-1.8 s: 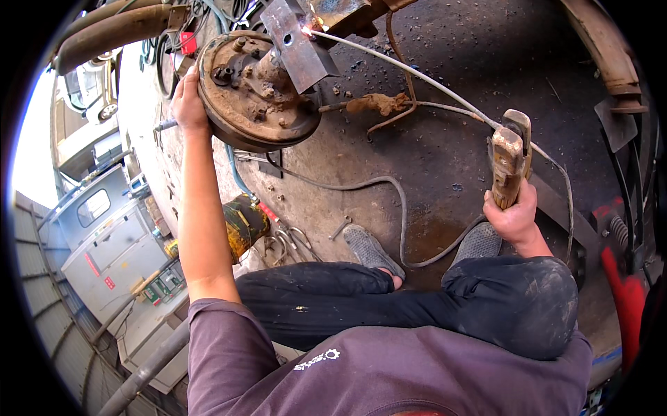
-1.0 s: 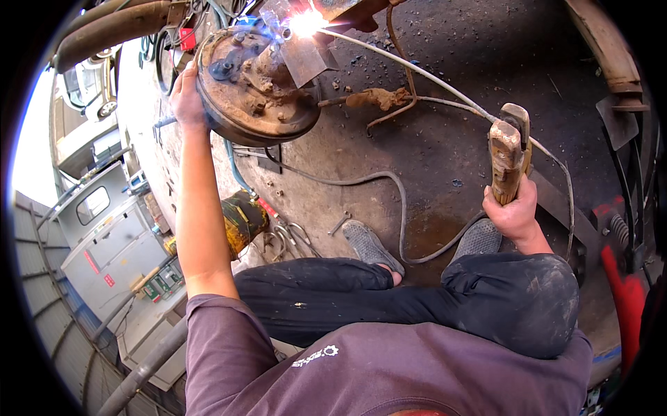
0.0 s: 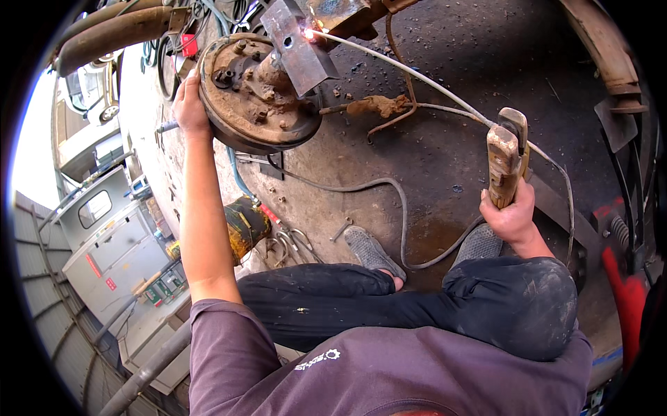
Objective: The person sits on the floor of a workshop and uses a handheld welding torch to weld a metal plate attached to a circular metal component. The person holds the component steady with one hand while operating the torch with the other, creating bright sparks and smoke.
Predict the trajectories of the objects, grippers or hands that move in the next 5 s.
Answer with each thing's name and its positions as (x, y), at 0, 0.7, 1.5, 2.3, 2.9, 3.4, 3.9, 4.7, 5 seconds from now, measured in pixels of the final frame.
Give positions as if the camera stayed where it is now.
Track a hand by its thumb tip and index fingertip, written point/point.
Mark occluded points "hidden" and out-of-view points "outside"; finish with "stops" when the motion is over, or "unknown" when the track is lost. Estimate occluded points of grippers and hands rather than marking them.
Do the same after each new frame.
yellow welding electrode holder with rod: (505, 159) (503, 157) (517, 159) (498, 152) (498, 150) (539, 177) (536, 181) (544, 180) (572, 153)
left hand: (191, 75)/(200, 69) (191, 74)/(201, 69) (193, 75)/(200, 69) (192, 76)/(199, 69) (192, 74)/(202, 69) (190, 75)/(201, 68) (186, 79)/(197, 73) (192, 77)/(196, 70) (201, 61)/(205, 54)
right hand: (485, 192)/(494, 178) (484, 192)/(492, 176) (489, 191)/(498, 186) (481, 189)/(489, 172) (481, 188)/(489, 172) (490, 199)/(500, 183) (491, 209)/(504, 191) (497, 204)/(513, 174) (527, 177)/(546, 145)

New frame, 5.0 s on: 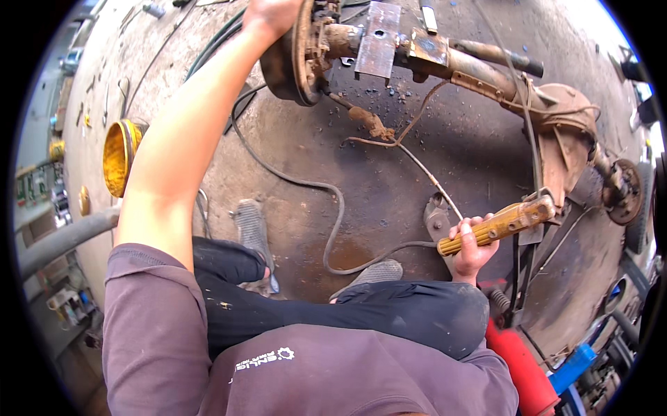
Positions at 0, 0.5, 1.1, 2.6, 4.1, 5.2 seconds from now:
yellow welding electrode holder with rod: (502, 224) (562, 293) (504, 281) (525, 271) (285, 385) (359, 271)
left hand: outside outside outside (311, 128)/(306, 77) (302, 131)/(302, 83) (287, 133)/(302, 95)
right hand: (465, 228)/(485, 214) (507, 288)/(532, 286) (420, 279)/(457, 279) (445, 276)/(475, 275) (244, 391)/(273, 403) (305, 321)/(376, 305)

